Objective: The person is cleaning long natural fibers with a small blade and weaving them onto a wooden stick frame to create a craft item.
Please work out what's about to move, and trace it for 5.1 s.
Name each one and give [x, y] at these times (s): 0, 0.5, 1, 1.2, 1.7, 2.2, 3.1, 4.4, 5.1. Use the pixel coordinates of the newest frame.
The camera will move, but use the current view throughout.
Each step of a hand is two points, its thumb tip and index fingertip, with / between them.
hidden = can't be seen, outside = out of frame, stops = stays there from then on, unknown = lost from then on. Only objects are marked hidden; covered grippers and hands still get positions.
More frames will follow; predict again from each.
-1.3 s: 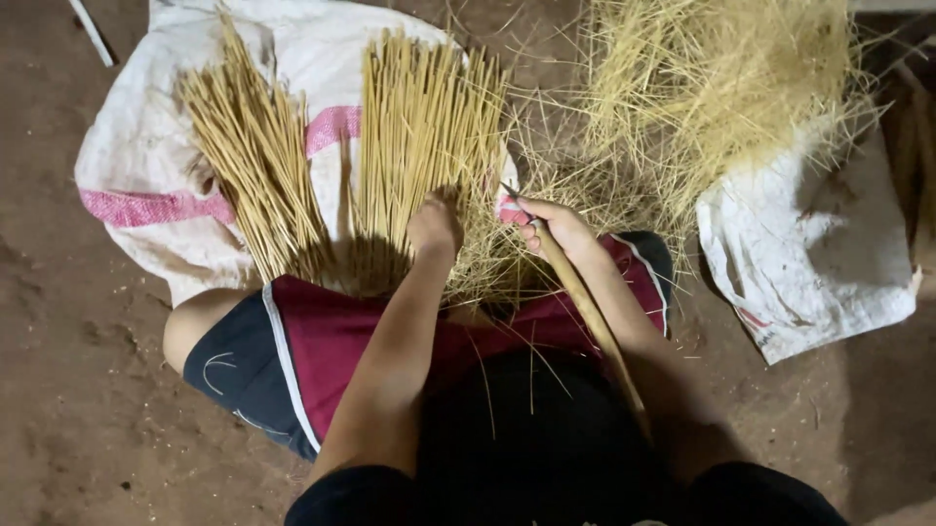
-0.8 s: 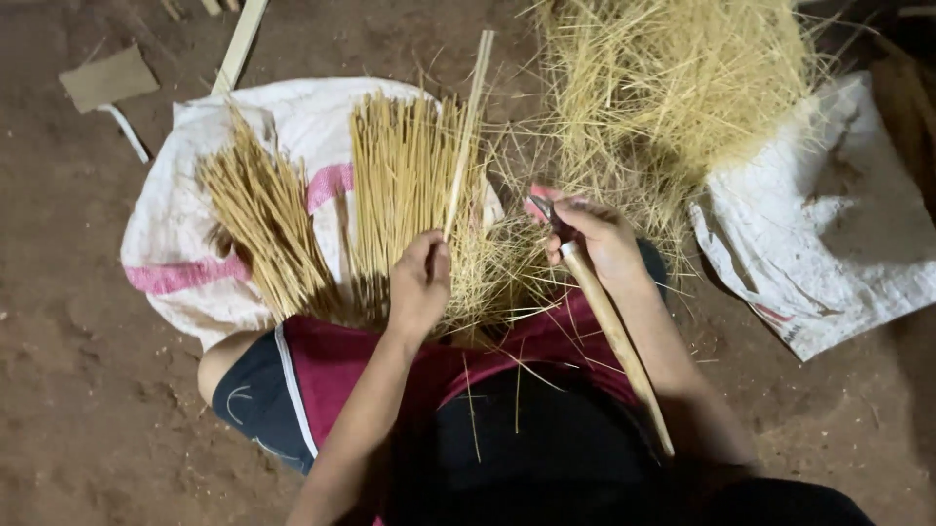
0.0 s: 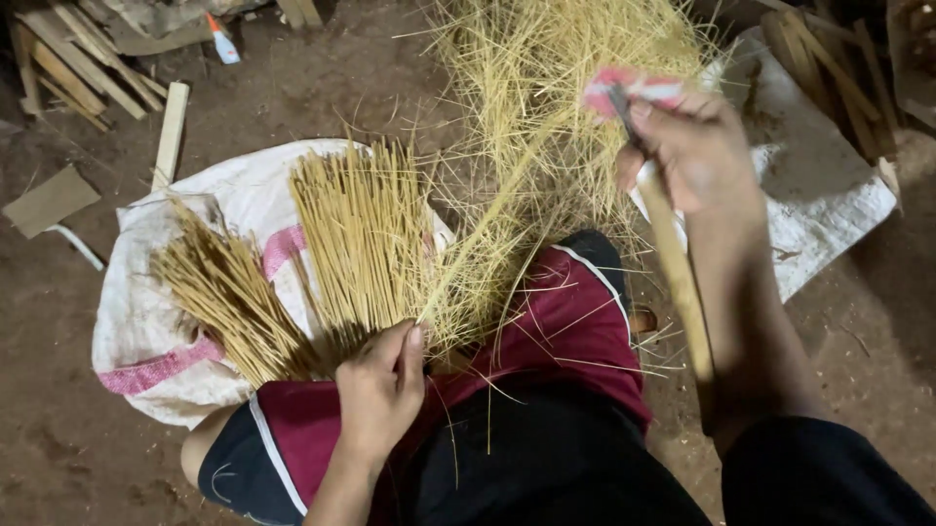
wooden-handled knife: [673, 251] [677, 245] [653, 260] [637, 286] [578, 351] [589, 328] [591, 322] [591, 311] [621, 309]
thin bamboo stick: [490, 216] [500, 243] [492, 257] [505, 229] [525, 229] [522, 225] [515, 244] [412, 326] [496, 258]
left hand: [415, 332]/[420, 320] [422, 351]/[432, 345] [424, 357]/[437, 344] [444, 347]/[457, 338] [465, 335]/[481, 327] [460, 340]/[480, 338] [442, 352]/[449, 340] [480, 329]/[479, 314] [416, 340]/[422, 336]
right hand: [640, 106]/[624, 85] [633, 105]/[616, 85] [580, 150]/[555, 137] [556, 146]/[548, 157] [503, 310]/[470, 293] [512, 272]/[485, 264] [519, 263]/[486, 249] [526, 212]/[504, 200] [553, 205]/[534, 181]

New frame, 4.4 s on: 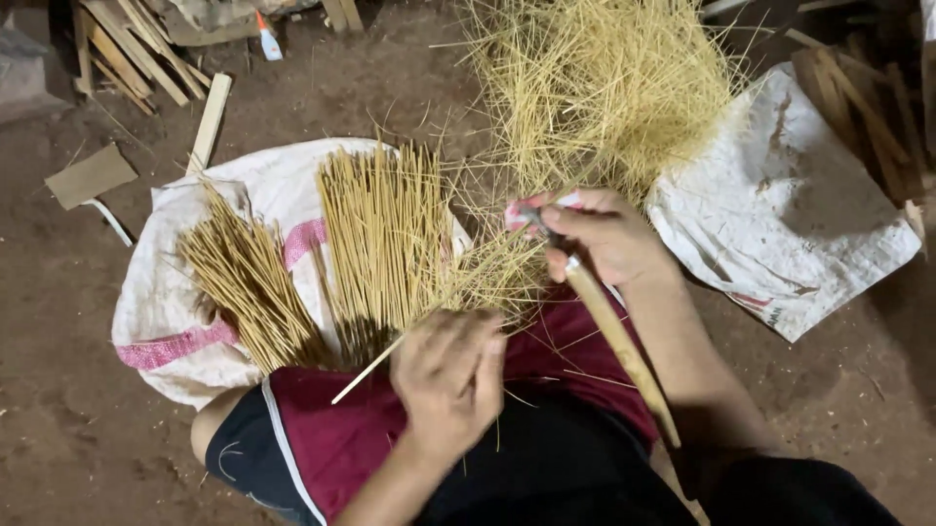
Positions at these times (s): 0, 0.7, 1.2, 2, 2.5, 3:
wooden-handled knife: [605, 320] [636, 319] [604, 346] [603, 342] [614, 326] [584, 361]
thin bamboo stick: [431, 317] [516, 261] [539, 232] [549, 213] [489, 267] [497, 262]
left hand: [496, 326]/[496, 311] [430, 335]/[436, 331] [442, 320]/[440, 312] [441, 296]/[440, 297] [439, 305]/[438, 304] [451, 301]/[449, 295]
right hand: [549, 218]/[529, 205] [576, 213]/[560, 188] [527, 262]/[505, 245] [523, 260]/[491, 225] [541, 234]/[523, 215] [505, 284]/[475, 263]

